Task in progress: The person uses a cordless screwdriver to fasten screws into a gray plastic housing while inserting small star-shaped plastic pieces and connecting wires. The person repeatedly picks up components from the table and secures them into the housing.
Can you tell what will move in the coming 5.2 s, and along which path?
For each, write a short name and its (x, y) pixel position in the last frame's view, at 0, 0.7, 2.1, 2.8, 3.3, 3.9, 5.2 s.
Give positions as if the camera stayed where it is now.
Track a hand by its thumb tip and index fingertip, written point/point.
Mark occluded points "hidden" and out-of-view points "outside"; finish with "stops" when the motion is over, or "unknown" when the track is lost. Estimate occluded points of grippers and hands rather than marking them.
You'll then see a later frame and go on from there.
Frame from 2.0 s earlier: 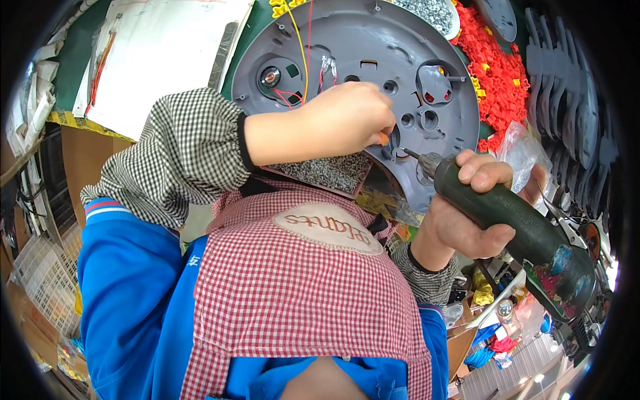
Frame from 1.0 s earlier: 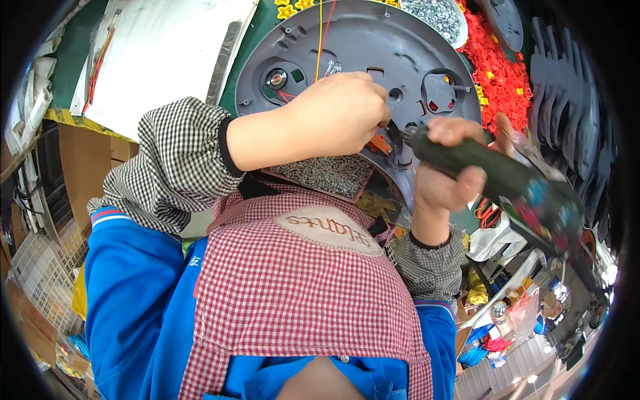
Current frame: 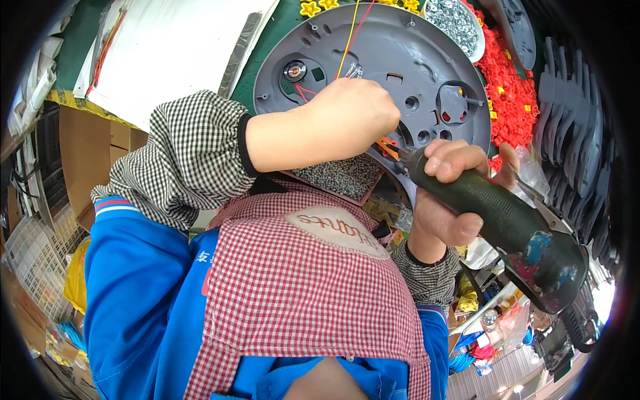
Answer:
dark green electric screwdriver: (495, 213) (513, 196) (546, 147) (550, 206) (528, 227) (535, 235) (535, 226)
small round buzzer: (295, 70) (295, 70) (305, 71) (394, 113) (439, 143) hidden (461, 141)
left hand: (365, 130)/(364, 124) (379, 135)/(383, 125) (291, 75)/(305, 61) (431, 151)/(439, 141) (432, 143)/(443, 139) (434, 150)/(445, 140) (437, 24)/(433, 14)
right hand: (479, 250)/(517, 139) (519, 251)/(546, 133) (570, 189)/(582, 103) (561, 243)/(584, 177) (530, 258)/(557, 197) (527, 282)/(567, 207) (532, 260)/(561, 194)

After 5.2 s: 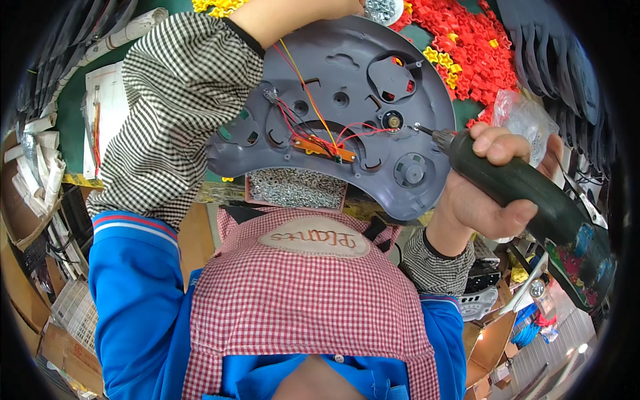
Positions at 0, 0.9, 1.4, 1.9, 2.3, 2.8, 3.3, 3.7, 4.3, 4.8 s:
dark green electric screwdriver: (525, 190) (514, 200) (516, 205) (509, 191) (511, 203) (509, 203) (508, 201) (510, 172) (541, 193) (545, 135)
silver washer-head screw: hidden (394, 130) (396, 128) (389, 124) (388, 128) (384, 133) (383, 126) (381, 118) (378, 119) hidden
left hand: (350, 5)/outside (388, 141)/(395, 119) (385, 141)/(389, 116) (381, 138)/(385, 117) (376, 138)/(377, 117) (373, 139)/(388, 119) (367, 145)/(395, 119) (344, 123)/(346, 108) (293, 126)/(300, 112) (334, 123)/(340, 109)
right hand: (529, 238)/(552, 133) (521, 276)/(560, 141) (522, 283)/(563, 151) (519, 270)/(551, 134) (516, 292)/(563, 147) (514, 288)/(556, 134) (507, 291)/(555, 125) (492, 218)/(509, 75) (551, 192)/(566, 174) (332, 147)/(333, 129)

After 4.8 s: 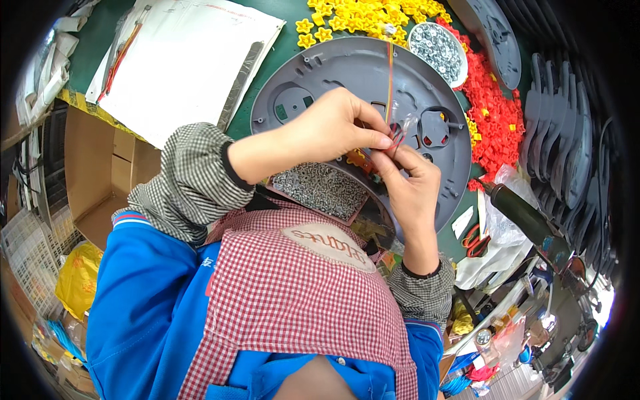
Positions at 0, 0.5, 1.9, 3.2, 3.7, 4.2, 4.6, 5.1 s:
left hand: (387, 144)/(391, 134) (376, 132)/(383, 124) (334, 132)/(343, 120) (403, 170)/(390, 165) (363, 183)/(389, 129) (350, 181)/(377, 124) (292, 163)/(299, 146) unknown
right hand: (371, 163)/(377, 148) (408, 134)/(405, 122) (386, 125)/(383, 117) (411, 157)/(411, 143) (415, 156)/(418, 151) (409, 164)/(410, 155) (453, 167)/(473, 150) (455, 145)/(470, 127)

